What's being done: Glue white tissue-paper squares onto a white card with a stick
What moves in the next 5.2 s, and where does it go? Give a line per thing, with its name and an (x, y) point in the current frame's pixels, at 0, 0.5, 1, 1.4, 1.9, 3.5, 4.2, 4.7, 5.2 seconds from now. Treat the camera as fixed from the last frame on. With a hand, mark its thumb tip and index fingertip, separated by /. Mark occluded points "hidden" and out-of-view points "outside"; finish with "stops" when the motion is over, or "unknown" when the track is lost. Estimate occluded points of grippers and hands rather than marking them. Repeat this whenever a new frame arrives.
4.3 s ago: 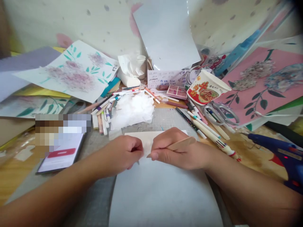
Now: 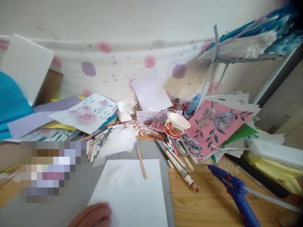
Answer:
blue hot glue gun: (232, 184) (232, 184) (245, 194) (152, 187) hidden (152, 200) (152, 203) (157, 201) (154, 208)

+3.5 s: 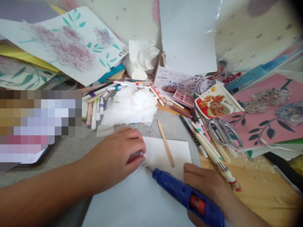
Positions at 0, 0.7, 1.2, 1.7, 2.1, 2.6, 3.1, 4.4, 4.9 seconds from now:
blue hot glue gun: (189, 198) (188, 200) (196, 200) (187, 203) (187, 201) (193, 200) (184, 206) (167, 171) (251, 199)
left hand: (142, 154)/(143, 157) (142, 155)/(143, 158) (142, 154)/(142, 158) (142, 155)/(142, 158) (142, 155)/(142, 158) (142, 155)/(141, 159) (141, 156)/(141, 160) (139, 148)/(147, 144) (137, 144)/(143, 148)
right hand: (184, 193)/(192, 205) (180, 194)/(185, 202) (190, 189)/(201, 205) (179, 191)/(186, 202) (184, 188)/(192, 205) (188, 192)/(193, 207) (179, 199)/(180, 204) (196, 200)/(197, 208) outside/(243, 213)

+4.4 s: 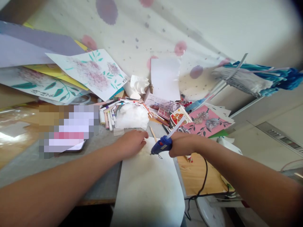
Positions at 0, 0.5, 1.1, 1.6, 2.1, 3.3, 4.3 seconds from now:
pointed wooden craft stick: (154, 136) (154, 136) (154, 136) (154, 136) (157, 131) (165, 131) (163, 134)
blue hot glue gun: (162, 145) (193, 151) (214, 158) stops
white tissue-paper square: hidden hidden hidden hidden hidden (157, 144) (150, 147)
left hand: (144, 141)/(146, 140) (142, 138)/(145, 142) (145, 138)/(144, 140) (142, 134)/(141, 137) (140, 127)/(142, 129) (153, 140)/(157, 144) (147, 145)/(147, 149)
right hand: (175, 154)/(175, 154) (193, 162)/(191, 160) (208, 158)/(211, 162) (171, 150)/(167, 148) (160, 136)/(153, 136) (159, 139)/(159, 132) (161, 129)/(159, 137)

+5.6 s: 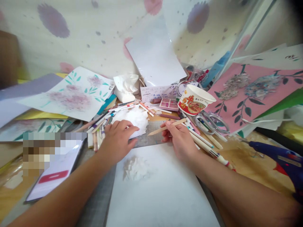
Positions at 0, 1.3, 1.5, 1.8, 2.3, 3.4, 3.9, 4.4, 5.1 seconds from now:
pointed wooden craft stick: (167, 127) (164, 148) (163, 148) (162, 147) (161, 146) (163, 148) (164, 148) (160, 151) (162, 148)
left hand: (134, 137)/(137, 132) (148, 165)/(150, 171) (148, 163)/(149, 170) (141, 169)/(147, 172) (147, 170)/(148, 177) (139, 161)/(143, 164) (149, 171)/(150, 179) (148, 170)/(149, 175) (136, 139)/(136, 139)
right hand: (165, 120)/(162, 127) (155, 147)/(161, 153) (155, 147)/(158, 153) (154, 145)/(159, 150) (150, 148)/(157, 151) (156, 145)/(160, 152) (157, 141)/(161, 148) (152, 149)/(157, 154) (156, 145)/(158, 150)

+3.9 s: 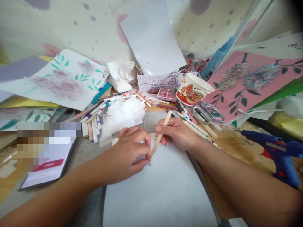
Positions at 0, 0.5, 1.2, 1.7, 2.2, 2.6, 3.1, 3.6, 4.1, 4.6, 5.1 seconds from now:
pointed wooden craft stick: (161, 135) (157, 138) (159, 136) (160, 131) (165, 126) (170, 141) (168, 144) (173, 194) (155, 195) (153, 201) (179, 163)
white tissue-paper square: hidden hidden hidden hidden (135, 136) (137, 145) (139, 158) (141, 170) (141, 167) (141, 169) hidden
left hand: (146, 158)/(147, 165) (144, 157)/(146, 162) (132, 128)/(132, 128) (125, 129)/(126, 124) (131, 134)/(127, 136) (135, 177)/(135, 182) (127, 193)/(126, 202) (138, 166)/(137, 172) (136, 164)/(135, 170) (137, 166)/(138, 173) (120, 128)/(120, 131)
right hand: (154, 129)/(158, 136) (149, 136)/(154, 142) (153, 133)/(155, 138) (153, 127)/(157, 134) (161, 118)/(162, 127) (165, 136)/(164, 143) (162, 146)/(163, 149) (162, 198)/(155, 193) (155, 201)/(147, 194) (153, 205)/(147, 199) (167, 163)/(161, 166)

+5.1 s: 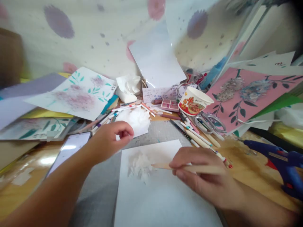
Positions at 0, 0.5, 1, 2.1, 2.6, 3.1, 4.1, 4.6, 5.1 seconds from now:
pointed wooden craft stick: (186, 168) (172, 139) (171, 138) (174, 136) (199, 185) (192, 189) (187, 198) (182, 196) (182, 200)
white tissue-paper square: hidden hidden (123, 137) (131, 138) (154, 182) (151, 178) (148, 170) hidden hidden
left hand: (129, 135)/(129, 138) (119, 135)/(122, 132) (124, 133)/(124, 128) (131, 133)/(129, 136) (154, 173)/(152, 176) (152, 170)/(151, 174) (140, 170)/(141, 177) (126, 132)/(126, 133) (129, 138)/(131, 134)
right hand: (175, 168)/(170, 170) (165, 139)/(165, 142) (165, 138)/(164, 141) (168, 136)/(166, 138) (192, 190)/(186, 189) (184, 191)/(179, 193) (179, 204)/(170, 192) (178, 203)/(169, 195) (180, 200)/(171, 194)

